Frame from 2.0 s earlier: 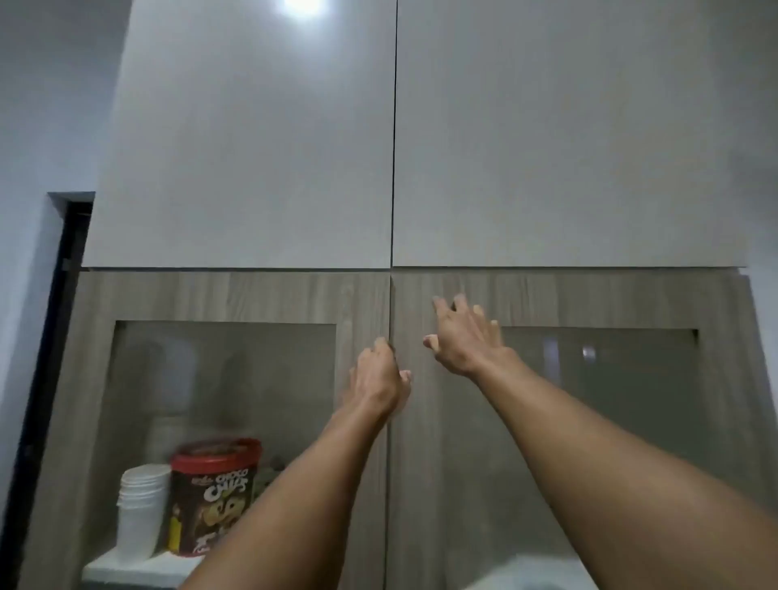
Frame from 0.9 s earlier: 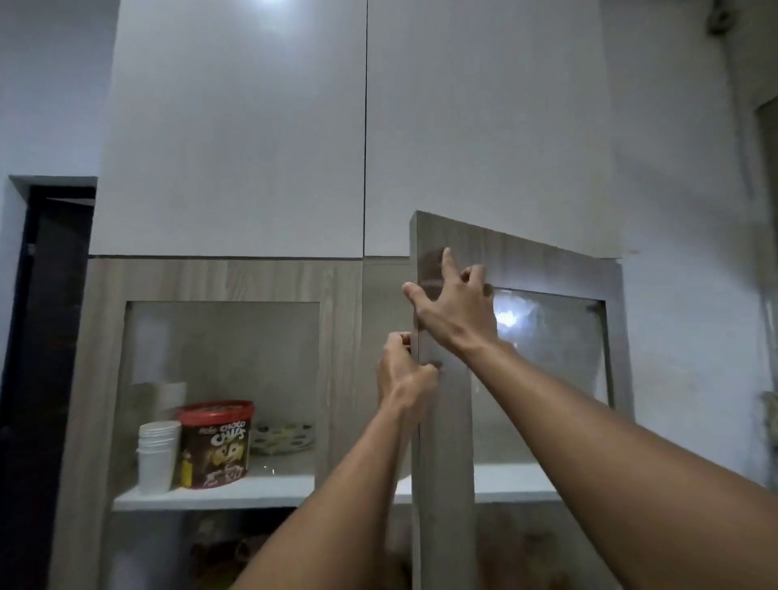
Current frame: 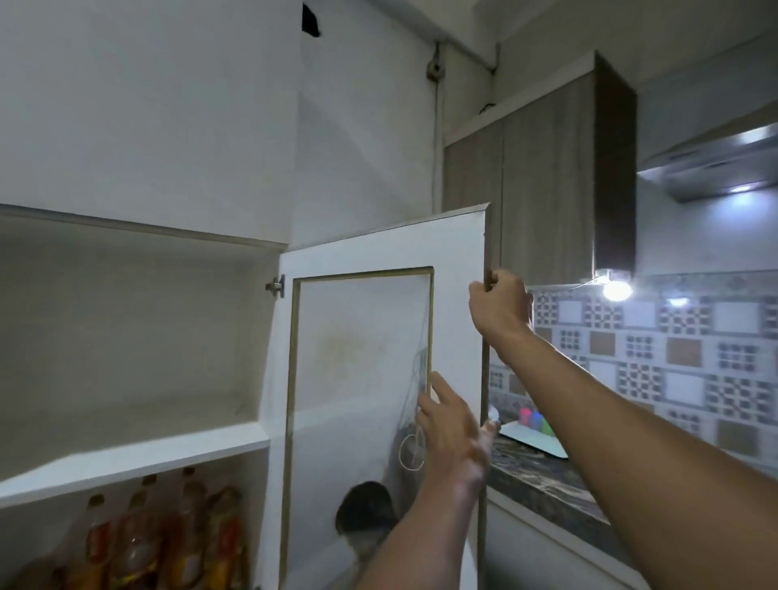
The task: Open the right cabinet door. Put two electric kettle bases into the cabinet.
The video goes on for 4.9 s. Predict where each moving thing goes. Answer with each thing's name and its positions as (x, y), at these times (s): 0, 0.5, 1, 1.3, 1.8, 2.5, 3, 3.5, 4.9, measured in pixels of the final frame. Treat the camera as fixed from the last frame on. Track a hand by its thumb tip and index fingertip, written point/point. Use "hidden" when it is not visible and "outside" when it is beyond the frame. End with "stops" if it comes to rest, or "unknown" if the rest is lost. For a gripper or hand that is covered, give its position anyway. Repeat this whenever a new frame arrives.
wood-framed glass cabinet door: (371, 420) (378, 423) (312, 417) stops
left hand: (496, 419)/(435, 369) (490, 424)/(467, 363) (229, 443)/(215, 414) outside unknown
right hand: (482, 285)/(475, 291) (509, 319)/(511, 313) (279, 394)/(292, 377) outside outside unknown

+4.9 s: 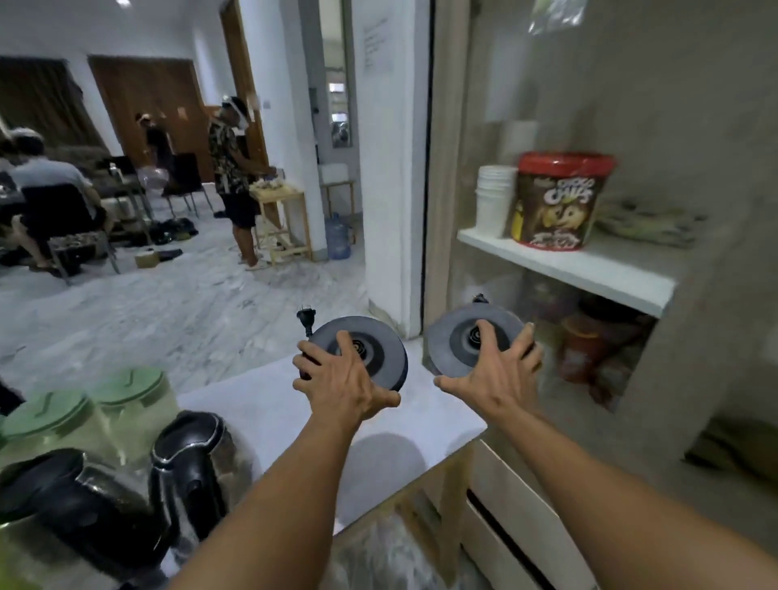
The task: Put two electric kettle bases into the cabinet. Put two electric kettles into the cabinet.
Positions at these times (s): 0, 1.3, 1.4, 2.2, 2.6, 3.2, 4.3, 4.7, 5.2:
round black kettle base: (360, 353) outside outside outside stops
round black kettle base: (475, 341) outside outside outside stops
steel electric kettle with black lid: (73, 517) (73, 517) (73, 517) (73, 517) (73, 517) (73, 517) (71, 515) (67, 513) (184, 448)
steel electric kettle with chrome-rimmed lid: (201, 480) (201, 480) (201, 480) (201, 480) (201, 480) (201, 480) (183, 479) (191, 492) (438, 573)
left hand: (400, 399)/(338, 341) outside outside outside outside (87, 522)/(1, 447) (106, 505)/(109, 518) (37, 513)/outside (162, 406)/(166, 456)
right hand: (435, 379)/(478, 324) outside outside outside outside (193, 494)/(244, 400) (173, 472)/(196, 482) (193, 465)/(208, 474) (471, 529)/(508, 558)

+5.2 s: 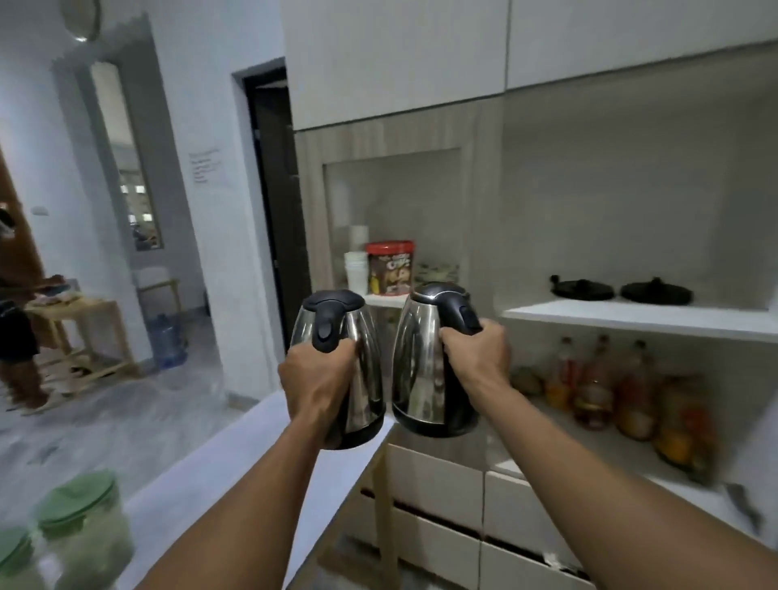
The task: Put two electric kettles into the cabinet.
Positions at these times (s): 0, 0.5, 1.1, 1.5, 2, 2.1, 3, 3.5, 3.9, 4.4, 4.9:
round black kettle base: (583, 290) (583, 290) (583, 290) (583, 290) (583, 290) (583, 290) (583, 290) (605, 291) (606, 285) (610, 277) (607, 270)
round black kettle base: (656, 293) (656, 293) (656, 293) (656, 293) (656, 293) (656, 293) (656, 293) (653, 291) (646, 285) (641, 279) (645, 273)
steel electric kettle with black lid: (338, 367) (546, 288) (612, 239) (598, 233) (592, 245) (594, 244) (596, 251) (590, 251) stops
steel electric kettle with chrome-rimmed lid: (435, 359) (654, 296) (709, 240) (680, 235) (668, 244) (667, 245) (670, 250) (667, 251) (659, 247) (653, 242) (654, 243)
left hand: (344, 340)/(346, 359) (555, 253)/(551, 273) (620, 210)/(618, 224) (606, 208)/(603, 221) (604, 217)/(598, 230) (605, 218)/(600, 230) (601, 228)/(595, 239) (601, 278)/(585, 273) (601, 272)/(587, 267) (603, 265)/(590, 261) (597, 274)/(589, 267)
right hand: (441, 329)/(449, 334) (672, 259)/(678, 268) (725, 215)/(729, 220) (692, 217)/(698, 221) (679, 223)/(687, 227) (679, 224)/(687, 226) (677, 229)/(685, 233) (662, 268)/(678, 273) (653, 269)/(670, 267) (645, 263)/(662, 264) (646, 271)/(680, 266)

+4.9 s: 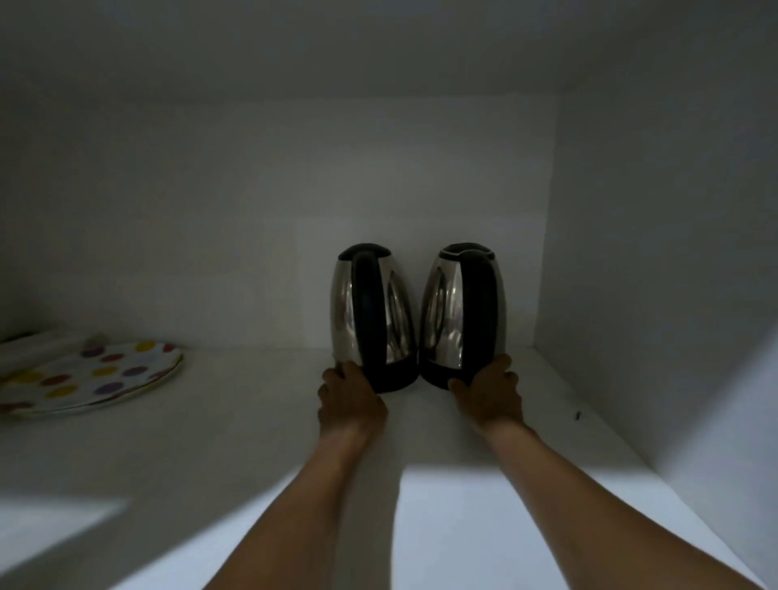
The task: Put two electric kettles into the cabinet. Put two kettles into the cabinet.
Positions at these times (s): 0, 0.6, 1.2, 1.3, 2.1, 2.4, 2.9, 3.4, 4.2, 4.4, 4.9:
lime-yellow plastic pitcher: hidden hidden hidden hidden hidden hidden hidden hidden (277, 340) (281, 319) (286, 310)
clear pitcher with green lid: hidden hidden hidden hidden hidden hidden hidden hidden (178, 361) (203, 335) (211, 322)

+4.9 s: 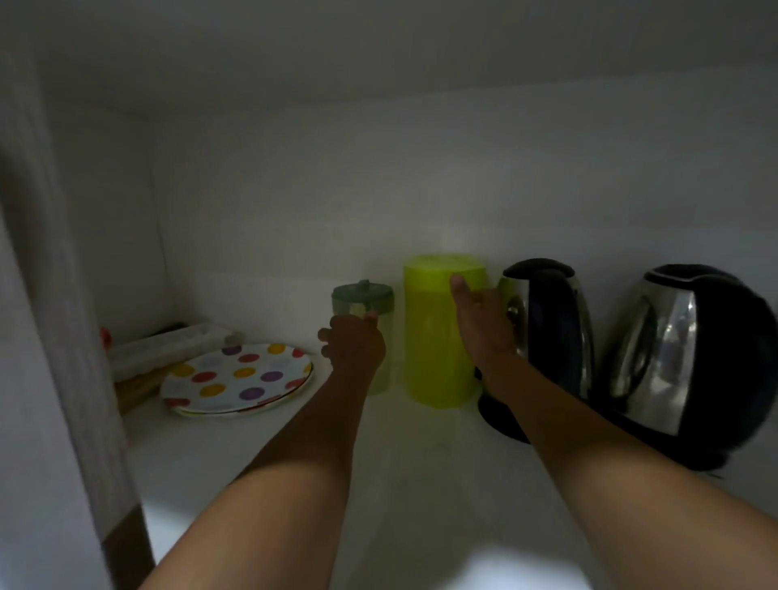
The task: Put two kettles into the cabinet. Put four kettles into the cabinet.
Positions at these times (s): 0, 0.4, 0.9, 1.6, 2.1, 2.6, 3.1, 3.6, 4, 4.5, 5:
clear pitcher with green lid: hidden hidden hidden hidden hidden hidden hidden hidden hidden (763, 530) (660, 408)
left hand: (370, 308)/(346, 326) (402, 379)/(358, 334) unknown
right hand: (457, 274)/(466, 298) (481, 369)/(499, 340) unknown

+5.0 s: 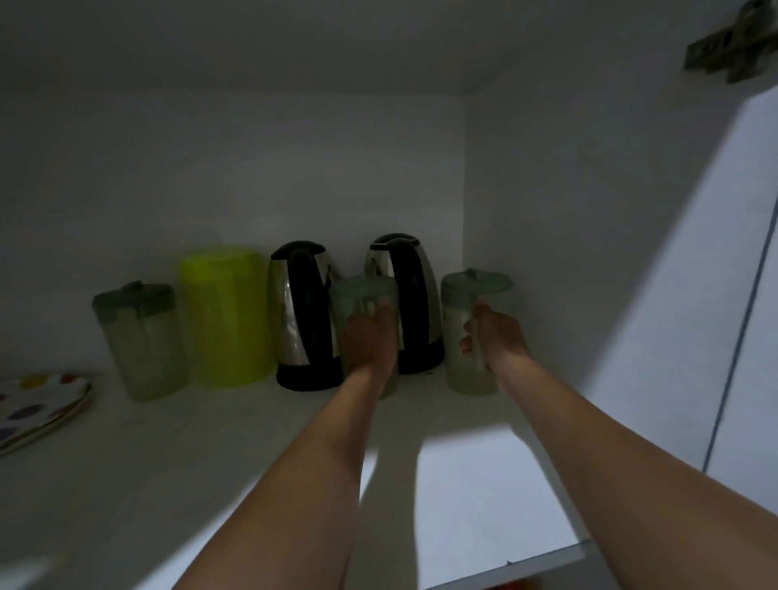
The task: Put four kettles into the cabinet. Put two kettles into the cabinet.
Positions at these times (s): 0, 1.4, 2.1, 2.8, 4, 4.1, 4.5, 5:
clear pitcher with green lid: hidden hidden hidden hidden outside outside (81, 402) (122, 370)
clear pitcher with green lid: hidden hidden hidden hidden outside (316, 520) (256, 370) (264, 355)

